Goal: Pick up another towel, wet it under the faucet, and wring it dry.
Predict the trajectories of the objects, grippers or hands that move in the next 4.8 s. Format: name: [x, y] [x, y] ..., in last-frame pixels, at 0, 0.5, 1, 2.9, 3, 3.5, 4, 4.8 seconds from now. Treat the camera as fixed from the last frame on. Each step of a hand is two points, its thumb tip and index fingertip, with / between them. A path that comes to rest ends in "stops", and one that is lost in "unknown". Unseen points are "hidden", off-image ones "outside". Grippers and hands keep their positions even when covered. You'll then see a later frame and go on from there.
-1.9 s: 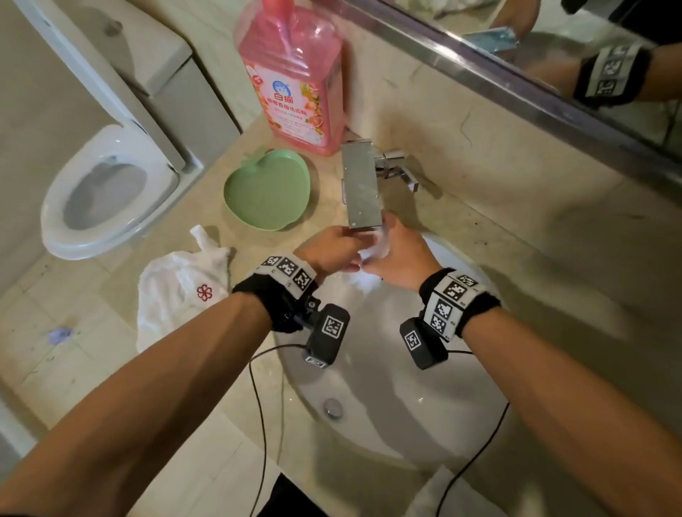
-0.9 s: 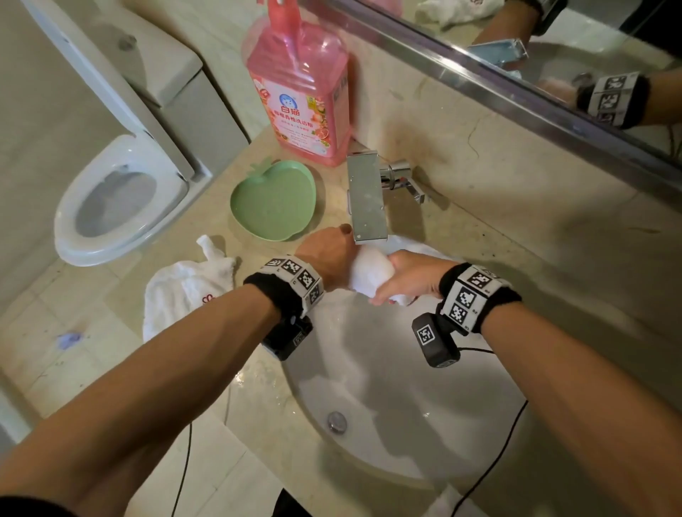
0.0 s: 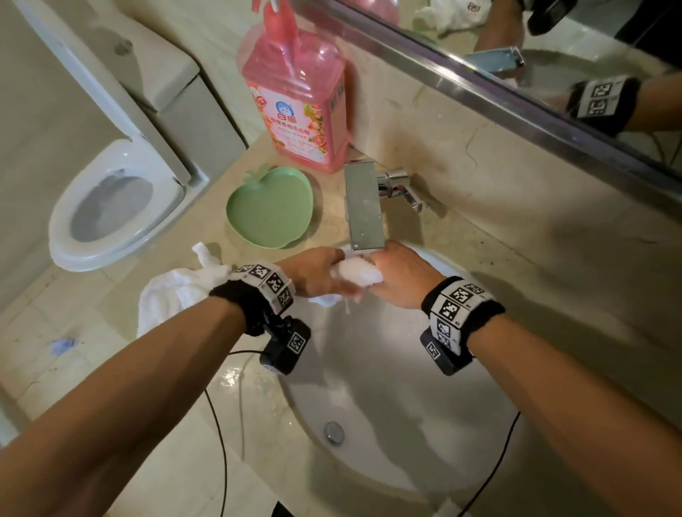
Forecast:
white towel with red flower: [358, 273] [337, 272] [384, 264] [375, 268] [370, 266] [354, 280] [387, 273] [349, 282]
left hand: [363, 293]/[349, 273] [353, 274]/[346, 272] [378, 286]/[373, 249] [384, 273]/[375, 267] [377, 279]/[364, 249] [365, 269]/[352, 270] [369, 247]/[370, 231] [319, 246]/[336, 237]
right hand: [366, 282]/[362, 267] [354, 264]/[343, 250] [383, 275]/[382, 238] [368, 282]/[369, 271] [357, 278]/[352, 260] [357, 284]/[354, 258] [404, 270]/[398, 269] [367, 278]/[368, 255]

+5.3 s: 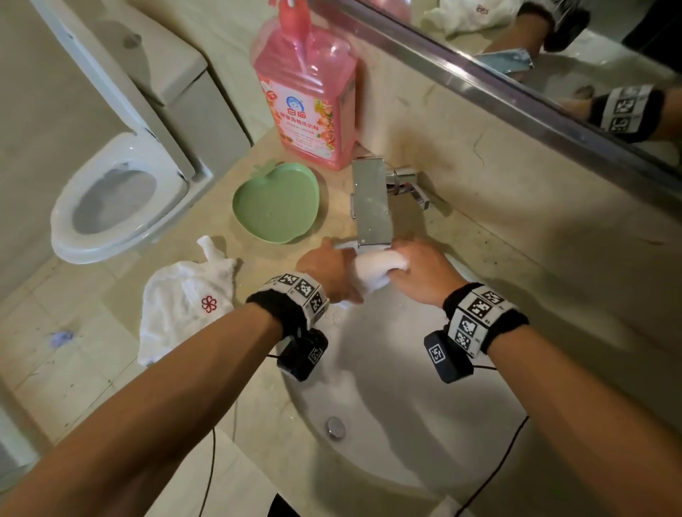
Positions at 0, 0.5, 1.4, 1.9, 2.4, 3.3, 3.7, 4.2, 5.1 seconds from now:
white towel with red flower: [375, 267] [376, 275] [378, 266] [386, 271] [382, 268] [357, 274] [381, 271] [370, 270] [378, 262]
left hand: [365, 302]/[353, 257] [353, 260]/[362, 239] [364, 267]/[376, 233] unknown
right hand: [395, 271]/[387, 260] [360, 295]/[362, 268] [366, 289]/[366, 260] [377, 293]/[390, 285] [372, 270]/[377, 269] [360, 266]/[360, 239] [392, 262]/[392, 246] [381, 246]/[391, 244] [401, 262]/[387, 246]

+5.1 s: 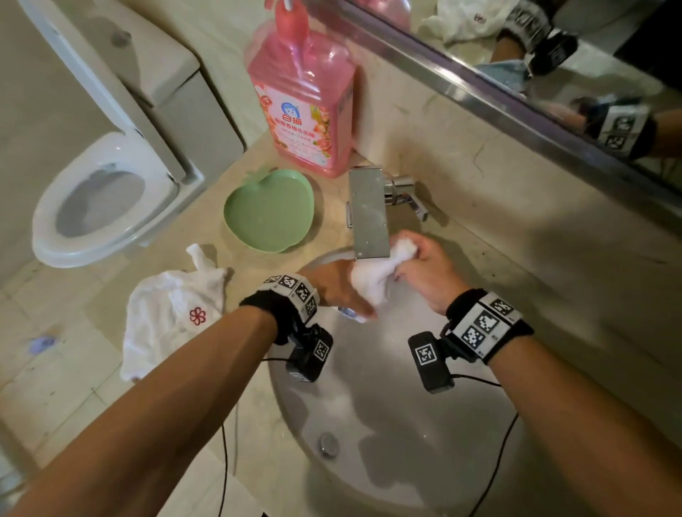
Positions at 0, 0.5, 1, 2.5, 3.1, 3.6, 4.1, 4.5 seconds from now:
white towel with red flower: [375, 274] [374, 278] [378, 281] [373, 279] [369, 277] [376, 277] [373, 277] [349, 295]
left hand: [374, 314]/[373, 298] [361, 275]/[354, 262] [364, 279]/[356, 269] [369, 271]/[378, 261] [360, 298]/[363, 279] unknown
right hand: [398, 274]/[384, 258] [364, 299]/[370, 279] [374, 283]/[374, 282] [353, 287]/[367, 253] [372, 292]/[368, 270] [362, 294]/[366, 270] [367, 287]/[375, 281] [362, 291]/[342, 279]

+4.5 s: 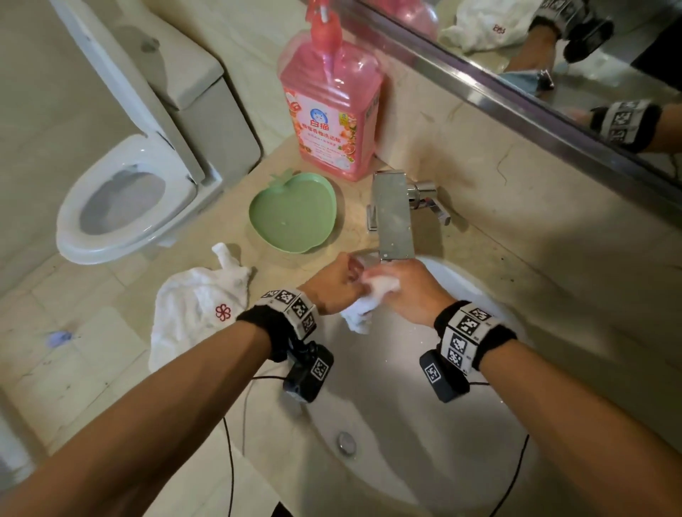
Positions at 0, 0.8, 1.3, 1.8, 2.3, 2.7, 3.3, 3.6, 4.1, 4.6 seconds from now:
white towel with red flower: [369, 296] [396, 285] [356, 282] [362, 284] [393, 276] [404, 277] [385, 280] [397, 279] [379, 283] [378, 280]
left hand: [368, 287]/[361, 274] [389, 282]/[402, 267] [344, 276]/[343, 274] [362, 261]/[358, 266] [392, 301]/[379, 257] [378, 288]/[370, 269] [379, 276]/[370, 276] [403, 279]/[404, 266] [373, 295]/[367, 266] [379, 276]/[372, 273]
right hand: [382, 292]/[362, 280] [413, 284]/[407, 257] [375, 278]/[385, 284] [373, 280]/[377, 284] [414, 286]/[396, 259] [416, 285]/[418, 266] [369, 297]/[383, 286] [391, 282]/[397, 278] [386, 290]/[386, 275] [382, 260]/[383, 260]

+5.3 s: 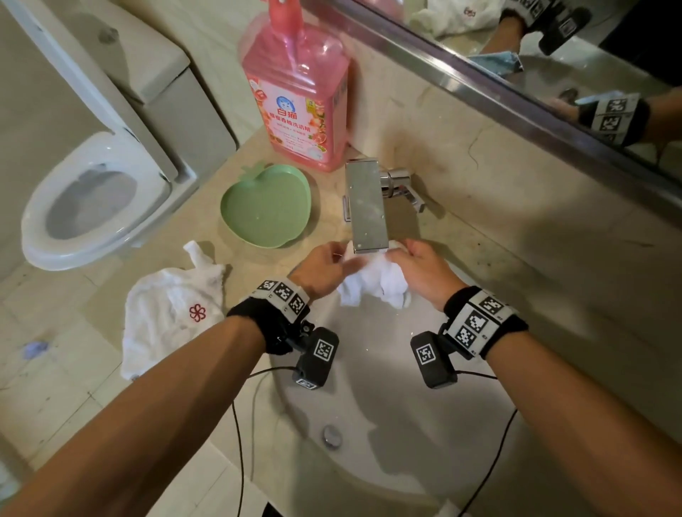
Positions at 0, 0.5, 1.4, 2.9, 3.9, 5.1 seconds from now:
white towel with red flower: [374, 277] [348, 286] [368, 274] [377, 268] [345, 277] [335, 272]
left hand: [365, 250]/[357, 258] [327, 252]/[335, 250] [348, 277]/[349, 255] [364, 264]/[358, 260] [343, 264]/[333, 239] [305, 243]/[307, 258]
right hand: [386, 255]/[380, 256] [364, 265]/[360, 258] [373, 300]/[372, 283] [365, 284]/[368, 267] [355, 272]/[351, 257] [374, 270]/[387, 272]

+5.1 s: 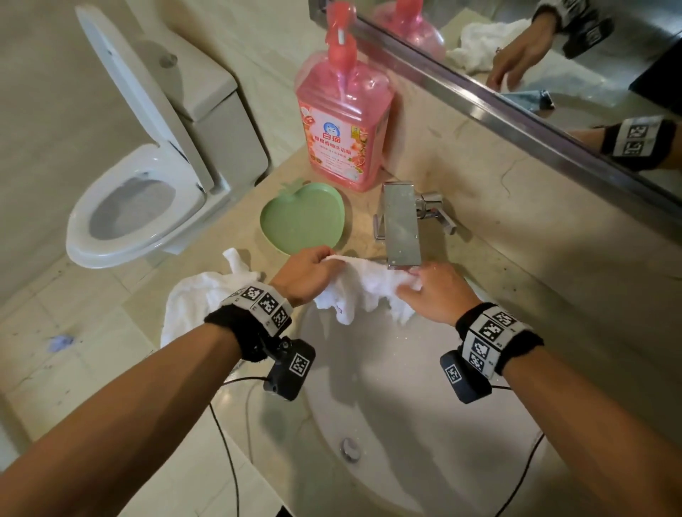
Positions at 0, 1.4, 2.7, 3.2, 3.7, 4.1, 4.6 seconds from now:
white towel with red flower: [364, 286] [387, 294] [406, 290] [403, 291] [399, 289] [378, 279] [366, 291]
left hand: [339, 257]/[340, 270] [379, 289]/[377, 267] [386, 292]/[385, 272] unknown
right hand: [402, 287]/[413, 290] [408, 277]/[399, 292] [406, 295]/[416, 278] [400, 306]/[403, 296] [392, 303]/[394, 294] [362, 296]/[373, 261] [374, 292]/[379, 291]

